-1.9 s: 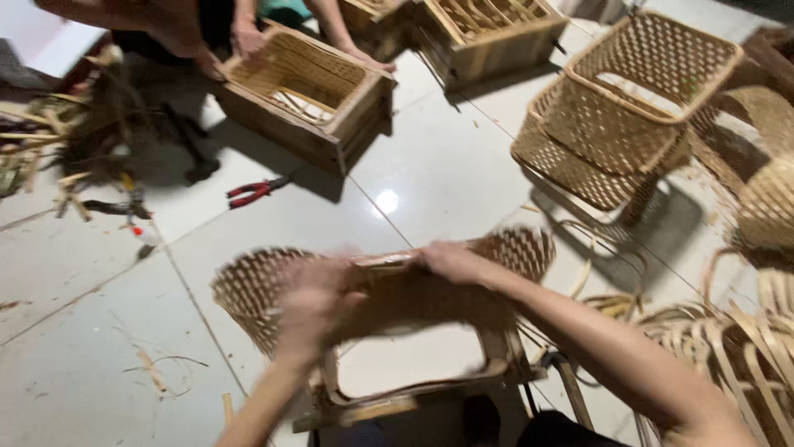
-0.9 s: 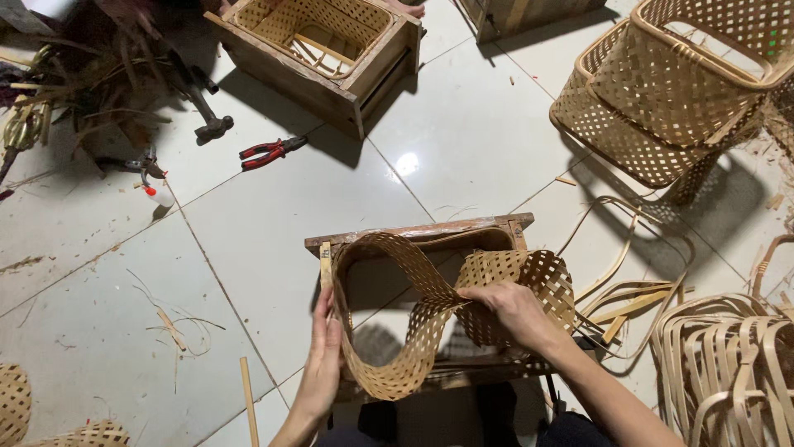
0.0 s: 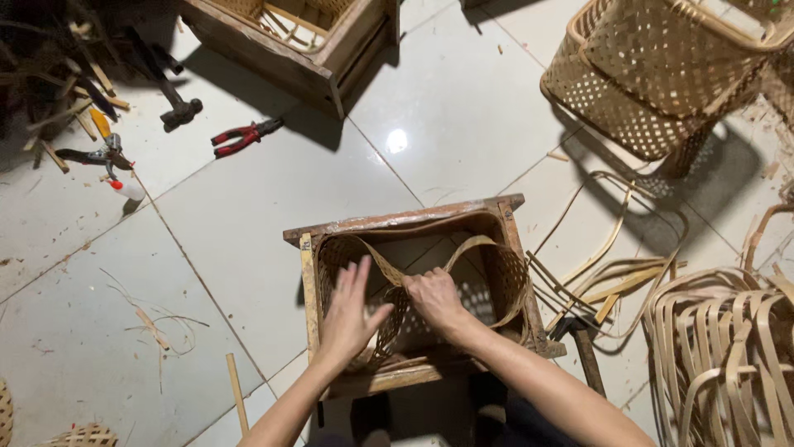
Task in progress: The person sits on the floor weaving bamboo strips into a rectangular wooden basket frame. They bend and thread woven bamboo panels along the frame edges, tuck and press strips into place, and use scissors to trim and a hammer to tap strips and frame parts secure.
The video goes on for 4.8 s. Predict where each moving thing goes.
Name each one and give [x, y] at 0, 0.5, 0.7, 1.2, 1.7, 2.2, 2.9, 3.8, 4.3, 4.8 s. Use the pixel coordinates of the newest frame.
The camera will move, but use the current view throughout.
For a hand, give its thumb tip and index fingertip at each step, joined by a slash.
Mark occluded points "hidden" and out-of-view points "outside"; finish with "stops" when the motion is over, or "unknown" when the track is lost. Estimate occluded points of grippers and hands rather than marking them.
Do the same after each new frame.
woven bamboo panel loop: [412, 298] [418, 309] [424, 310] [422, 314] [418, 337] [422, 338] [419, 338] [439, 348] [432, 347] [429, 349]
left hand: [393, 309]/[363, 259] [397, 291]/[401, 284] [398, 300]/[400, 290] [402, 292]/[410, 284] [376, 288]/[370, 258] [345, 265]/[349, 223] [438, 398]/[443, 352] [438, 365]/[432, 338] [444, 392]/[432, 359] [437, 411]/[435, 358]
right hand: [418, 287]/[415, 284] [480, 277]/[482, 251] [514, 301]/[530, 264] [506, 299]/[496, 263] [509, 272]/[486, 245] [501, 219]/[486, 190] [498, 219]/[476, 192] [486, 301]/[480, 283] [511, 224]/[486, 192] [516, 371]/[507, 349]

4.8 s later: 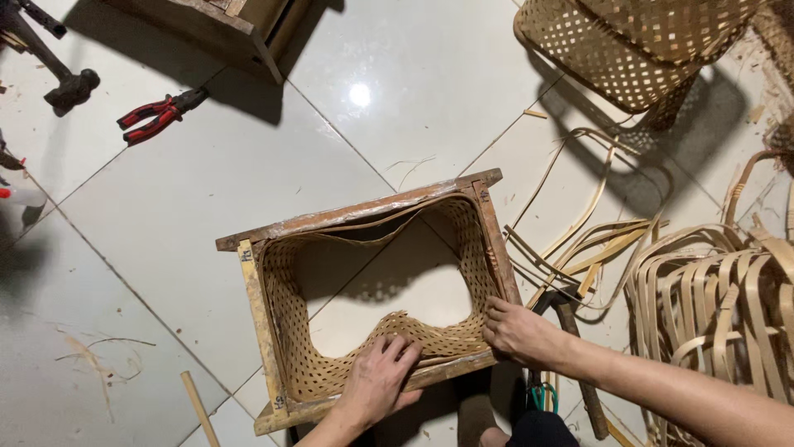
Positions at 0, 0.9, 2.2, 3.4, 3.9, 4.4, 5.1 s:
woven bamboo panel loop: [407, 333] [371, 358] [386, 359] [383, 276] [412, 248] [385, 339] [400, 345]
left hand: [419, 397]/[414, 343] [419, 391]/[415, 351] [414, 396]/[413, 361] [376, 241]/[366, 196] [362, 235]/[360, 199] [371, 224]/[365, 201] [371, 231]/[361, 201]
right hand: [498, 346]/[487, 323] [398, 339]/[389, 337] [398, 341]/[398, 339] [379, 211]/[382, 209] [376, 211]/[371, 211] [371, 251]/[385, 251] [421, 240]/[412, 223]

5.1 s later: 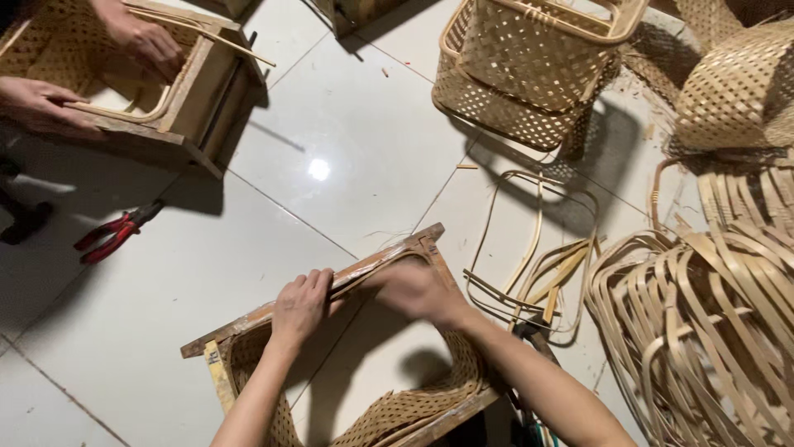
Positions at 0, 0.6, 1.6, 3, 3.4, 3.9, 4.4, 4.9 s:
bent bamboo strip hoop: [546, 183] [529, 216] [332, 290] [364, 280] [366, 286] [366, 287] [358, 414] [358, 394]
left hand: [340, 301]/[326, 275] [373, 347]/[370, 320] [403, 395]/[415, 385] [334, 324]/[327, 301] [338, 313]/[338, 313] [334, 308]/[337, 314] outside/[308, 429] [322, 430]/[305, 435]
right hand: [387, 300]/[376, 287] [507, 285]/[505, 279] [388, 266]/[389, 260] [457, 301]/[423, 275] [445, 314]/[420, 280] [439, 328]/[420, 297] [397, 399]/[397, 398] [378, 386]/[382, 378]

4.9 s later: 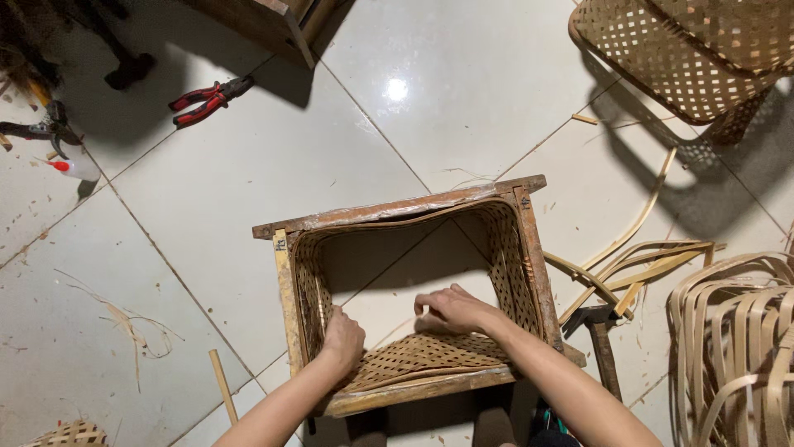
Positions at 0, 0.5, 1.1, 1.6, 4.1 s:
woven bamboo panel loop: [416, 355] [419, 356] [447, 363] [440, 358] [433, 354]
left hand: [354, 346]/[337, 345] [405, 363]/[418, 354] [406, 388]/[410, 376] [406, 387]/[409, 372] [421, 384]/[421, 351]
right hand: [418, 328]/[423, 322] [437, 349]/[437, 350] [427, 389]/[428, 376] [434, 384]/[421, 370] outside

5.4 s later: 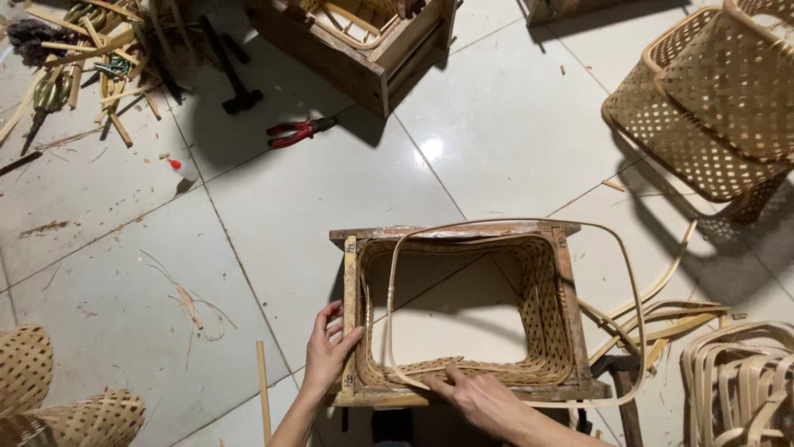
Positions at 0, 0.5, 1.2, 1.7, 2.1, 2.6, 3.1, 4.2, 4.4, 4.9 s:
bent bamboo rim strip: [509, 223] [496, 220] [492, 218] [474, 220] [469, 219] [465, 226] [466, 226] [458, 223] stops
left hand: [362, 327]/[335, 300] [369, 322]/[339, 289] [381, 362]/[377, 340] [392, 413]/[374, 373] [390, 417]/[373, 374] [388, 421]/[371, 390] stops
right hand: [474, 395]/[427, 370] [455, 394]/[416, 369] [440, 386]/[402, 371] [433, 383]/[402, 375] [431, 393]/[414, 381] [430, 401]/[409, 387] [459, 356]/[444, 343] [576, 286]/[565, 271] [564, 288]/[567, 282] [562, 400]/[547, 374]

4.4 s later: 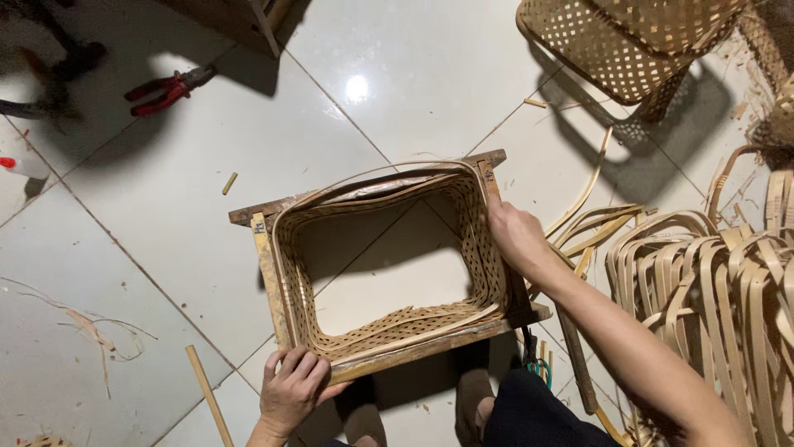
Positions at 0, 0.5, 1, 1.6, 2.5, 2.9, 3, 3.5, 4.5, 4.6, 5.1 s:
left hand: [344, 383]/[321, 362] [344, 382]/[320, 362] [344, 385]/[319, 362] [345, 384]/[322, 364] [346, 379]/[323, 357] [347, 381]/[322, 361] [347, 381]/[323, 361] [346, 379]/[321, 357] [352, 363]/[329, 336] [350, 367]/[327, 340] [351, 384]/[329, 357]
right hand: [494, 214]/[496, 207] [504, 320]/[488, 300] [403, 348]/[403, 336] [421, 362]/[414, 324] [447, 331]/[444, 319] [444, 330]/[441, 325] [417, 342]/[414, 330] [413, 351]/[407, 320] [504, 309]/[501, 295] [502, 302]/[508, 296] [561, 321]/[544, 310]

